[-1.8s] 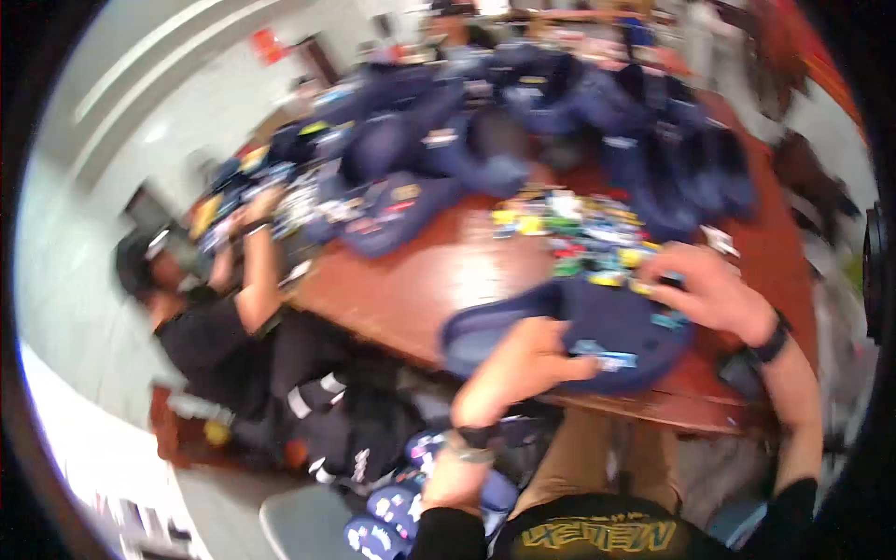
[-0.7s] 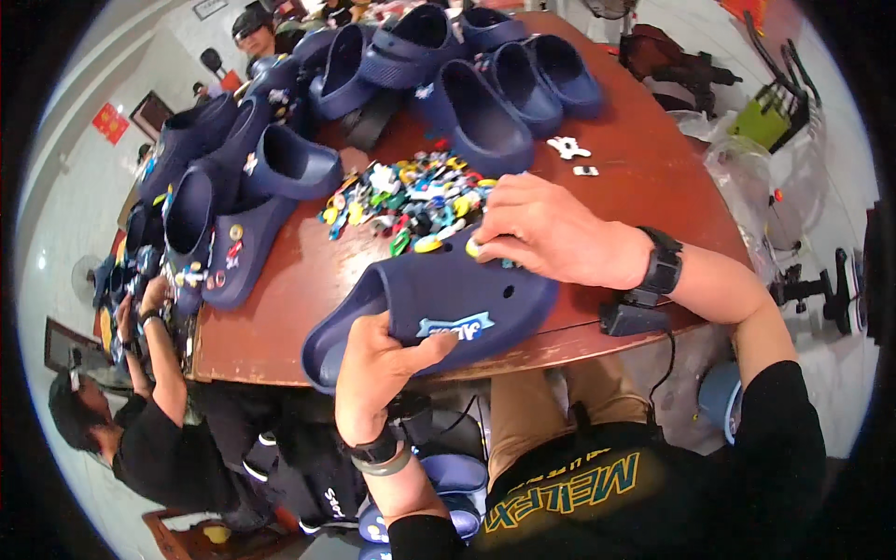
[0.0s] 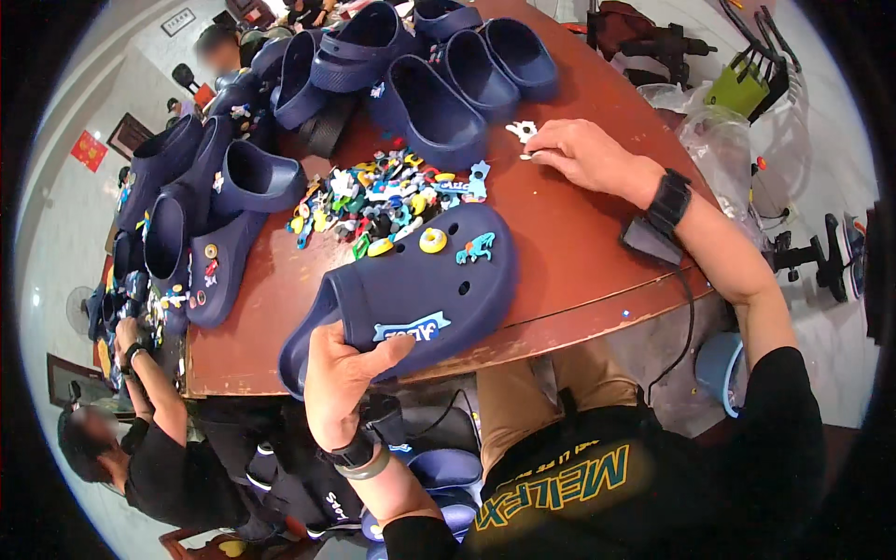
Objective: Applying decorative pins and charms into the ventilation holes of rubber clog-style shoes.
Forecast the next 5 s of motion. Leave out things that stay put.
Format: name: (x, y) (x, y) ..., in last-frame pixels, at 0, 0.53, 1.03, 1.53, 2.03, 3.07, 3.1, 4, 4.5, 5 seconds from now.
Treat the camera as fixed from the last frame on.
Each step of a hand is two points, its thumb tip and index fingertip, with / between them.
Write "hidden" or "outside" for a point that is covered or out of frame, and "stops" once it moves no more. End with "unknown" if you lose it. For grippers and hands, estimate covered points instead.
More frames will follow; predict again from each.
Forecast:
yellow and white round charm: (433, 241) (434, 242) (431, 243) (433, 243) (435, 243) (429, 256) stops
green GOLF charm: (529, 155) (468, 308) (462, 300) (462, 291) (467, 293) (455, 306) stops
small gray and white charm: hidden hidden hidden hidden hidden hidden hidden hidden (439, 206) (442, 246)
left hand: (408, 345)/(404, 323) (414, 341)/(409, 322) (415, 341)/(407, 324) (409, 335)/(405, 320) (414, 340)/(408, 326) (396, 357)/(392, 341) (397, 356)/(393, 340) (392, 365)/(387, 342) (392, 356)/(388, 338) (399, 357)/(393, 341)
right hand: (537, 160)/(531, 155) (478, 299)/(477, 292) (466, 287)/(451, 244) (459, 284)/(442, 246) (502, 160)/(493, 153) (438, 197)/(419, 195) (435, 202)/(415, 201) (465, 214)/(458, 208) (453, 212)/(442, 200) (480, 250)/(466, 245)

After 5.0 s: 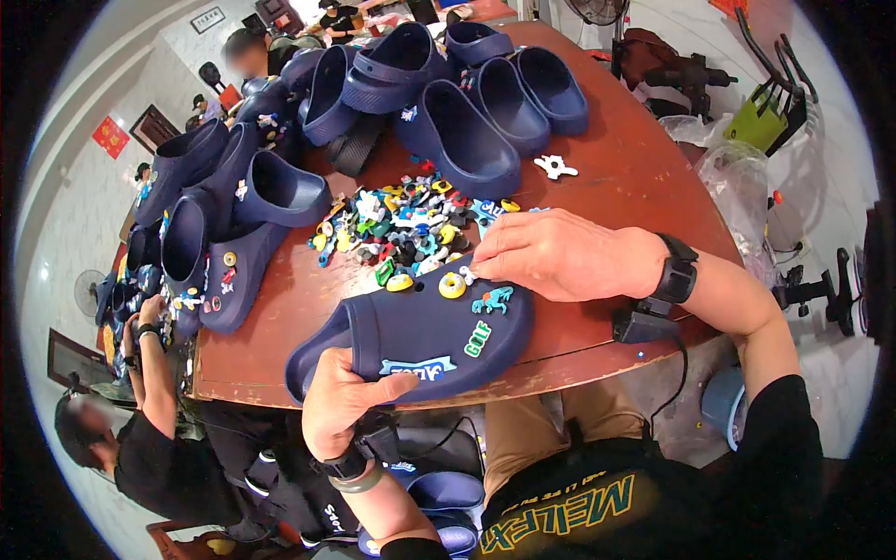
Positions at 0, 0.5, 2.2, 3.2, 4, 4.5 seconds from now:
navy clog with blue banner charm: (413, 329) (402, 333) (408, 334) (392, 343) (387, 348) (414, 335)
yellow and white round charm: (452, 286) (449, 278) (458, 280) (462, 279) (437, 286) (468, 275)
green GOLF charm: (477, 339) (476, 332) (482, 332) (486, 331) (467, 335) (496, 327)
small gray and white charm: (468, 274) (468, 270) (480, 270) (479, 270) (456, 276) (486, 267)
left hand: (417, 381)/(412, 364) (414, 374)/(411, 359) (420, 375)/(418, 359) (426, 370)/(424, 357) (414, 374)/(414, 356) (437, 367)/(436, 352)
right hand: (505, 281)/(492, 275) (499, 268)/(505, 259) (766, 541)/(757, 529) (660, 474)/(527, 426) (508, 87)/(509, 117) (547, 344)/(495, 252)

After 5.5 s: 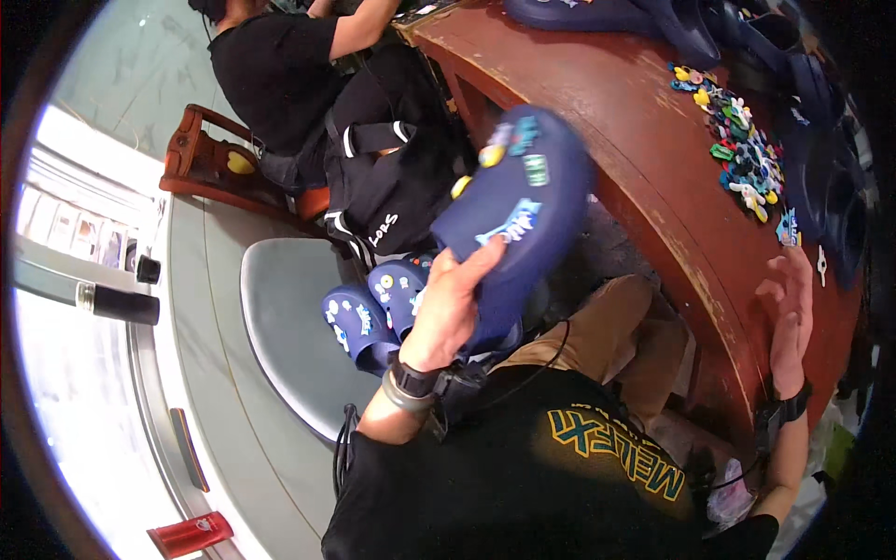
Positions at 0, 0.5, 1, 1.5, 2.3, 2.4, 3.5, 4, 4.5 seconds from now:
navy clog with blue banner charm: (511, 224) (465, 278) (455, 260) (464, 257) stops
navy clog with heel strap: (819, 89) (819, 89) (819, 89) (819, 89) (819, 89) (819, 89) (788, 284) (727, 230) (741, 208)
black and white cartoon charm: hidden hidden hidden hidden hidden hidden (823, 334) (805, 292) (782, 253)
yellow ring charm: hidden hidden hidden hidden hidden hidden (804, 347) (757, 266) (762, 257)
pale Mickey figure charm: hidden hidden hidden hidden hidden hidden (782, 349) (730, 261) (736, 249)
small pale pink charm: hidden hidden hidden hidden hidden hidden (769, 336) (718, 231) (722, 219)
left hand: (497, 244)/(504, 224) (437, 252)/(441, 243) (425, 246)/(440, 261) (538, 353)/(534, 333) (721, 218)/(717, 233) (721, 218)/(716, 234) (683, 235)/(682, 156) (726, 207)/(697, 194) (736, 194)/(707, 180)
right hand: (796, 312)/(788, 244) (745, 333)/(751, 275) (723, 318)/(737, 263) (720, 331)/(722, 309) (792, 159)/(819, 131) (793, 141)/(823, 118) (712, 300)/(729, 272) (758, 195)/(753, 187) (796, 189)/(801, 198)

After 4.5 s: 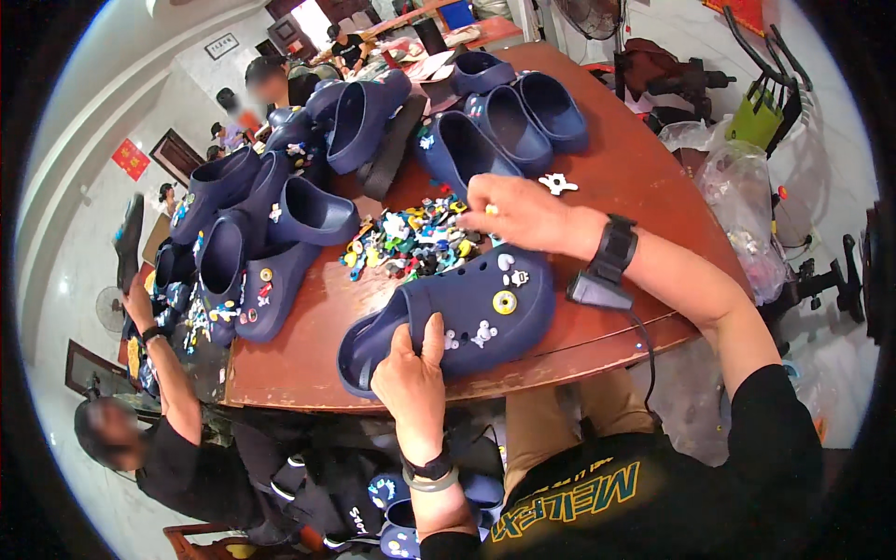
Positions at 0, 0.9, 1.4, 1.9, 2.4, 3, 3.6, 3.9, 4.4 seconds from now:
black and white cartoon charm: (512, 272) (510, 280) (509, 284) hidden hidden (517, 276) (534, 263) (541, 257) (566, 229)
pale Mickey figure charm: (483, 333) (502, 336) (480, 340) (486, 342) (500, 340) (489, 335) (499, 326) (501, 331) (492, 335)
small pale pink charm: (451, 340) (478, 338) (449, 346) (457, 348) (477, 343) (459, 343) (475, 330) (477, 334) (461, 341)
left hand: (434, 320)/(417, 336) (465, 317)/(444, 346) (432, 336)/(423, 337) (431, 339)/(427, 332) (464, 317)/(444, 349) (448, 324)/(427, 353) (461, 309)/(441, 339) (464, 310)/(445, 344) (447, 324)/(426, 342)
right hand: (462, 230)/(478, 218) (493, 287)/(521, 274) (478, 222)/(489, 224) (503, 337)/(465, 271) (518, 265)/(504, 250) (508, 298)/(487, 254) (527, 276)/(499, 247) (536, 286)/(505, 247) (515, 286)/(505, 274)

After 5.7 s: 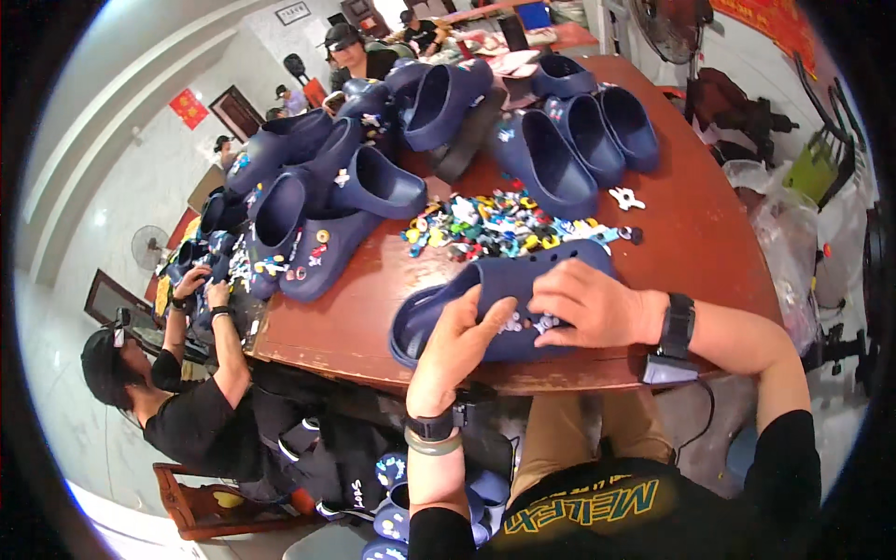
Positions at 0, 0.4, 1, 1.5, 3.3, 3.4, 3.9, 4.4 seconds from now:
small pale pink charm: (511, 323) (519, 318) (530, 310) (523, 314) hidden hidden hidden hidden
left hand: (512, 304)/(515, 290) (516, 299)/(508, 307) (526, 289)/(525, 294) (521, 306)/(513, 309) (525, 288)/(509, 309) (524, 294)/(508, 314) (518, 324)/(514, 313) (521, 322)/(512, 314)
right hand: (543, 342)/(535, 305) (516, 337)/(525, 315) (535, 339)/(553, 322) (568, 222)/(575, 210) (543, 310)/(534, 307) (549, 248)/(543, 235) (562, 206)/(563, 197) (502, 245)/(503, 223)

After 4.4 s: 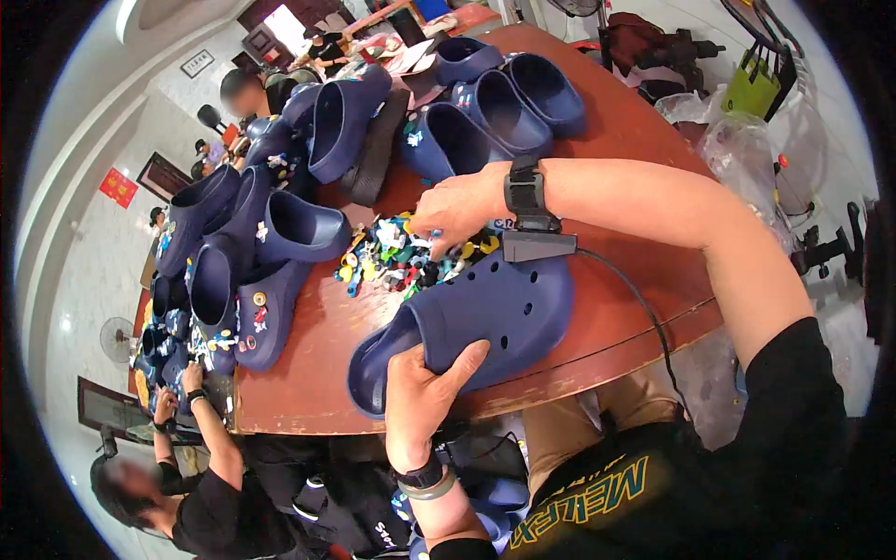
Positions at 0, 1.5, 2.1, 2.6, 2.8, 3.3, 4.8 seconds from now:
navy clog with heel strap: (465, 329) (448, 338) (461, 338) (453, 337) (457, 343) (458, 335) (452, 330)
blue and white figure charm: hidden (520, 188) (543, 309) (491, 344) (491, 332) (506, 334) (492, 324)
left hand: (480, 346)/(470, 337) (460, 304)/(465, 331) (481, 305)/(477, 331) (480, 336)/(453, 364) (499, 345)/(491, 335) (502, 335)/(485, 333) (488, 333)/(481, 318)
right hand: (442, 260)/(437, 235) (521, 198)/(514, 188) (553, 298)/(539, 290) (507, 334)/(503, 320) (511, 323)/(505, 313) (542, 342)/(506, 329) (532, 325)/(493, 325)

